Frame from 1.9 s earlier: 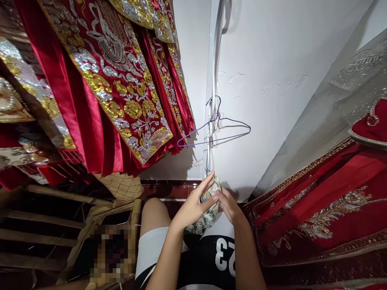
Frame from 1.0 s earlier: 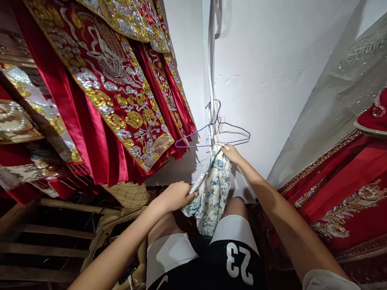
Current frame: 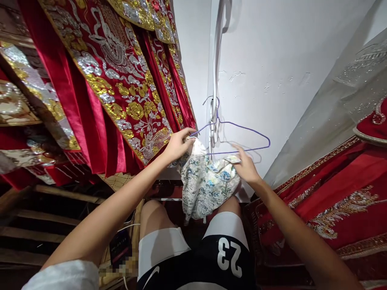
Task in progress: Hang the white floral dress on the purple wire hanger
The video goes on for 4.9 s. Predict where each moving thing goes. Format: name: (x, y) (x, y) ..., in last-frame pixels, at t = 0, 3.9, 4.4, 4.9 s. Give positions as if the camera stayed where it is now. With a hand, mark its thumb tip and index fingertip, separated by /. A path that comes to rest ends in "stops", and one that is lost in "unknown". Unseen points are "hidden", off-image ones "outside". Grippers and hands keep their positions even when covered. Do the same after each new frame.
white floral dress: (206, 184) (204, 175) (209, 173) (210, 172)
purple wire hanger: (225, 135) (214, 134) (216, 133) (217, 133)
left hand: (194, 139)/(196, 134) (185, 204)/(184, 206) unknown
right hand: (235, 163)/(232, 148) (217, 191)/(218, 203) stops

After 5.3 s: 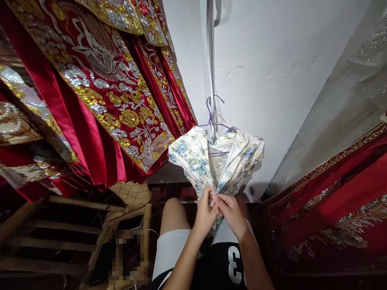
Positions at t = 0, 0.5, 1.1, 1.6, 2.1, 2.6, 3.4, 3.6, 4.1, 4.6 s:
white floral dress: (212, 171) (215, 173) (212, 165) (208, 158) (216, 180) (220, 184) (215, 210) (205, 214) (214, 200) (209, 195)
purple wire hanger: (215, 137) (216, 136) (214, 131) (212, 135) (211, 141) (196, 135) (214, 135) stops
left hand: (217, 203)/(217, 197) (222, 205)/(223, 209) (206, 158)/(208, 148) (175, 132)/(179, 133) (179, 178)/(179, 176) (197, 180)/(198, 184) (224, 207)/(232, 208) (210, 194)/(211, 180) (195, 198)/(191, 203) (177, 186)/(182, 187)
right hand: (211, 195)/(212, 208) (216, 140)/(216, 150) (216, 148)/(215, 159) (217, 165)/(219, 176) (220, 191)/(222, 203) (220, 197)/(222, 209) (222, 189)/(218, 197) (212, 190)/(207, 194) (227, 164)/(225, 159) (232, 153)/(227, 147)

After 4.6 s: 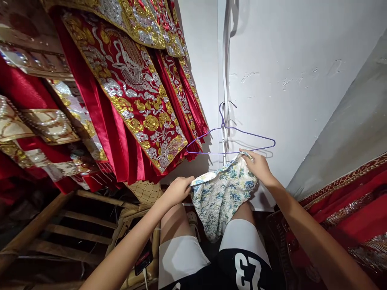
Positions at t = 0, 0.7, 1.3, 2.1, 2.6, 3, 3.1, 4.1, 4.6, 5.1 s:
white floral dress: (221, 197) (228, 190) (234, 189) (239, 178) (233, 182) (232, 180) (227, 183) (180, 223) (185, 228) (223, 179)
purple wire hanger: (229, 139) (237, 144) (240, 140) (231, 136) (228, 137) (228, 134) (226, 136) (176, 184) (198, 184) (236, 138)
left hand: (189, 186)/(194, 187) (190, 153)/(197, 148) (203, 148)/(209, 148) (190, 139)/(188, 140) (192, 141)/(195, 144) (189, 141)/(185, 140) (187, 142)/(181, 141) (185, 155)/(197, 163) (221, 164)/(231, 167) (193, 200)/(205, 196)
right hand: (245, 156)/(240, 150) (256, 165)/(250, 161) (273, 152)/(271, 139) (284, 147)/(272, 151) (250, 150)/(249, 140) (270, 146)/(266, 142) (289, 150)/(281, 145) (217, 205)/(210, 180) (229, 205)/(228, 177) (248, 158)/(259, 142)

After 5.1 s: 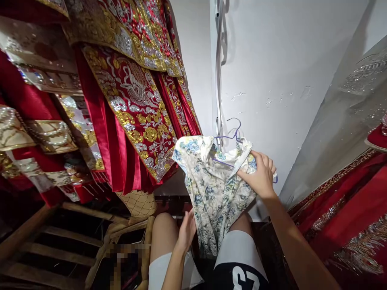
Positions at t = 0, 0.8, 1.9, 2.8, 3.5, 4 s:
white floral dress: (216, 189) (213, 194) (216, 192) (217, 186) (226, 191) (224, 188)
purple wire hanger: (229, 150) (215, 152) (221, 151) (224, 146) (226, 142) (228, 143)
left hand: (188, 212)/(199, 207) (210, 222)/(210, 219) (214, 219)/(205, 212) (226, 221)/(227, 225) (218, 181)/(219, 175) (222, 158)/(223, 161)
right hand: (240, 169)/(249, 153) (229, 186)/(231, 176) (229, 212)/(232, 221) (233, 170)/(231, 176) (232, 159)/(230, 165) (226, 165)/(225, 171)

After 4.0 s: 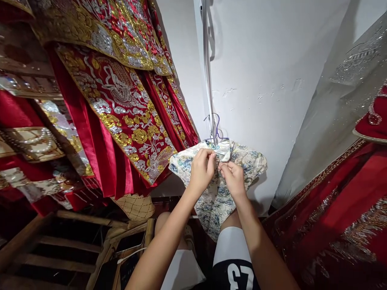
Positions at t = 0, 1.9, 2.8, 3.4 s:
white floral dress: (218, 187) (215, 236) (212, 204) (214, 195)
purple wire hanger: (216, 141) (205, 151) (205, 151) (225, 156)
left hand: (214, 156)/(216, 160) (219, 204)/(227, 199) (186, 194)/(184, 201) (183, 157)/(188, 157)
right hand: (220, 163)/(219, 170) (212, 209)/(204, 203) (229, 163)/(225, 165) (240, 178)/(238, 180)

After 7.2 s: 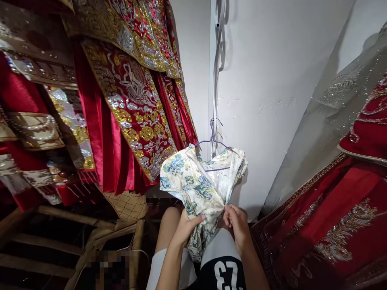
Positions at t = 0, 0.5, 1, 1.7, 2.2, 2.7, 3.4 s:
white floral dress: (204, 193) (214, 190) (210, 192) (213, 185) (217, 189) (203, 187) (222, 234)
purple wire hanger: (213, 153) (215, 155) (214, 155) (217, 146) (216, 144) (205, 153) (211, 150)
left hand: (204, 214)/(199, 203) (218, 216)/(210, 205) (218, 216)/(214, 211) (224, 223)/(227, 222) (218, 162)/(219, 163) unknown
right hand: (224, 203)/(226, 218) (218, 209)/(222, 223) (219, 209)/(221, 221) (222, 157)/(220, 162) (223, 164)/(220, 169) (218, 200)/(216, 206) (228, 203)/(222, 208)

